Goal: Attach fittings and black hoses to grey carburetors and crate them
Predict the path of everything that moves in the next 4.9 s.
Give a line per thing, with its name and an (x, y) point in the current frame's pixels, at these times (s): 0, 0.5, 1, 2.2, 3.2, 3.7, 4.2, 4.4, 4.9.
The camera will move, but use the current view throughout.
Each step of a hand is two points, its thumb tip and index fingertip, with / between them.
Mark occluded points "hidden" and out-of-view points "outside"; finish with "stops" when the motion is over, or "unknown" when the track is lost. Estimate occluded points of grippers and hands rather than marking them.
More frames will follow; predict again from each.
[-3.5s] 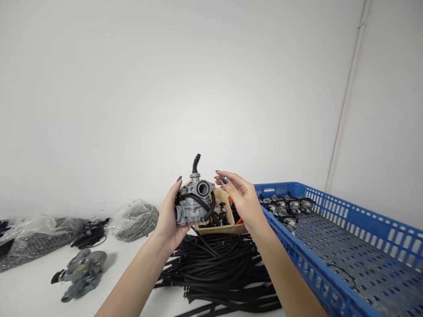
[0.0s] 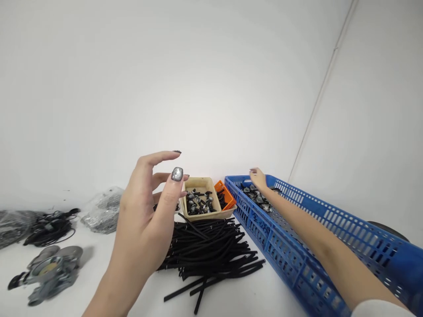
grey carburetor: (50, 271) (50, 271) (50, 271) (88, 291) (204, 208) (221, 203) (212, 208) (213, 206) (212, 203)
metal cap fitting with black elbow: hidden hidden (224, 173) (256, 162) (244, 164) (238, 172) (234, 175) (234, 174) (226, 168)
left hand: (177, 171)/(181, 158) (179, 172)/(183, 159) (198, 174)/(194, 167) (69, 293)/outside (214, 214)/(194, 198) (231, 197)/(218, 187) (224, 202)/(210, 189) (224, 202)/(210, 189) (224, 197)/(209, 187)
right hand: (245, 174)/(247, 171) (197, 189)/(198, 187) (223, 172)/(226, 172) (255, 164)/(254, 162) (242, 162)/(236, 161) (235, 171)/(222, 164) (231, 173)/(220, 174) (229, 175)/(220, 176) (229, 180)/(223, 177)

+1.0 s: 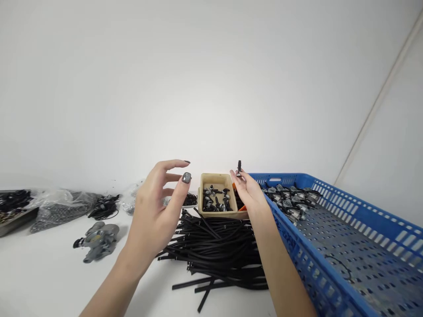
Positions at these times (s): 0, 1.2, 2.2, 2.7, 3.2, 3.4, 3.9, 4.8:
grey carburetor: (100, 240) (114, 263) (204, 210) (219, 207) (210, 211) (211, 210) (209, 207) (208, 203)
metal cap fitting with black elbow: (239, 170) (277, 159) (254, 162) (242, 174) (235, 177) (236, 176) (226, 169) (226, 170)
left hand: (189, 175)/(190, 167) (102, 260)/(90, 277) (215, 218)/(197, 197) (232, 203)/(221, 188) (224, 207)/(213, 189) (224, 207)/(213, 190) (223, 202)/(210, 188) (221, 203)/(206, 186)
right hand: (238, 169)/(242, 169) (274, 162)/(273, 159) (250, 160)/(246, 159) (236, 172)/(224, 163) (230, 175)/(220, 175) (228, 177)/(221, 177) (226, 183)/(223, 178) (227, 184)/(217, 176)

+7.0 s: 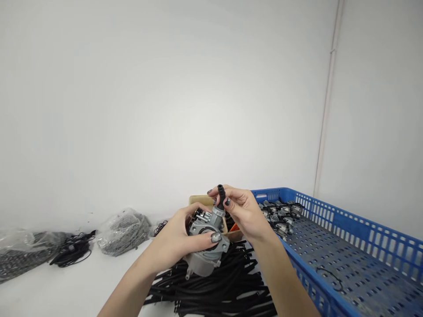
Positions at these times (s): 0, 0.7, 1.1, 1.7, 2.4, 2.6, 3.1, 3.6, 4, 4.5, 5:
grey carburetor: (207, 241) (205, 226) (203, 225) (202, 220) (190, 209) (155, 201) (136, 199) (144, 200) (153, 202) (159, 206) (165, 205)
metal cap fitting with black elbow: (221, 196) (216, 191) (214, 190) (214, 191) (193, 176) (143, 174) (116, 174) (125, 175) (137, 176) (146, 178) (152, 176)
long black rubber hose: hidden hidden hidden hidden hidden hidden hidden (208, 210) (225, 190) (213, 205) (237, 183)
left hand: (217, 234)/(213, 215) (214, 221)/(207, 206) (213, 220)/(204, 205) (215, 218)/(202, 204) (178, 190)/(194, 194) (133, 193)/(156, 188) (104, 201)/(138, 186) (116, 199)/(145, 188) (128, 199)/(151, 191) (140, 199)/(158, 193) (146, 197)/(163, 192)
right hand: (221, 197)/(215, 205) (216, 195)/(209, 193) (213, 194)/(209, 193) (208, 200)/(207, 191) (212, 191)/(210, 185) (208, 232)/(204, 229) (203, 285)/(202, 278) (211, 197)/(212, 194) (242, 177)/(245, 176) (228, 183)/(228, 178) (255, 175)/(259, 173)

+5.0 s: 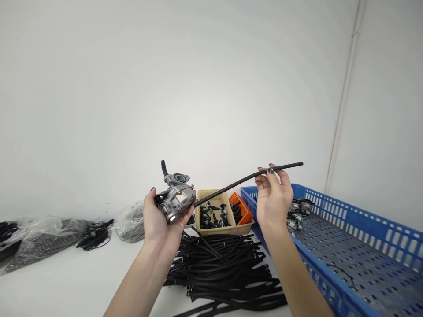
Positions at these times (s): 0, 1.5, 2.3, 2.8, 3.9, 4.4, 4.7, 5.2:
metal cap fitting with black elbow: (165, 170) (165, 160) (167, 157) hidden (168, 156) (170, 152) (175, 151) (177, 154)
long black rubber hose: (249, 178) (275, 227) (270, 228) (264, 238) (262, 194) (278, 209) (290, 227) (282, 232)
left hand: (160, 189)/(175, 185) (154, 187)/(164, 180) (154, 185)/(164, 178) unknown
right hand: (268, 170)/(271, 168) (207, 201)/(208, 202) (209, 202)/(211, 205) (208, 202)/(212, 204) (214, 194)/(216, 204) (210, 201)/(214, 209) (208, 203)/(214, 211) (204, 204)/(209, 213)

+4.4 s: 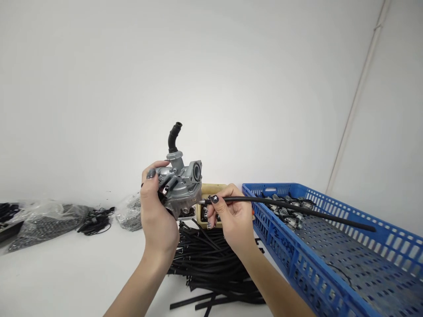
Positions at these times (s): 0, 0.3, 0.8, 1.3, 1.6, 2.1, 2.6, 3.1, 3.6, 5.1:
grey carburetor: (181, 186) (181, 186) (181, 187) (180, 186) (179, 185) (182, 187) (190, 190) (196, 196) (204, 205) (191, 188)
metal cap fitting with black elbow: (174, 139) (179, 138) (181, 141) (175, 144) (174, 143) (178, 144) (191, 147) (203, 151) (218, 162) (193, 151)
long black rubber hose: (288, 206) (301, 226) (292, 231) (238, 189) (239, 204) (216, 185) (210, 174) (190, 155) (170, 178) (197, 183)
left hand: (155, 170)/(169, 164) (160, 171)/(169, 164) (161, 173)/(170, 167) (156, 167)/(170, 164) (159, 168)/(174, 167) (163, 169)/(176, 166) (172, 169)/(185, 168) (173, 168)/(195, 178) (191, 171)/(199, 179) (190, 173)/(182, 167)
right hand: (214, 194)/(217, 203) (212, 196)/(217, 205) (207, 196)/(211, 206) (215, 190)/(209, 197) (220, 196)/(210, 196) (212, 188)/(220, 185) (210, 191)/(211, 172) (217, 200)/(207, 165) (219, 221)/(217, 161) (217, 197)/(213, 201)

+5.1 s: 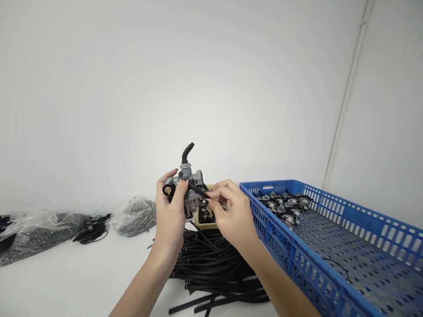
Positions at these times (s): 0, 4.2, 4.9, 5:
left hand: (184, 176)/(176, 170) (158, 170)/(165, 159) (161, 164)/(171, 162) (163, 166)/(172, 163)
right hand: (213, 199)/(208, 202) (237, 168)/(239, 165) (200, 204)/(198, 202) (200, 197)/(199, 198)

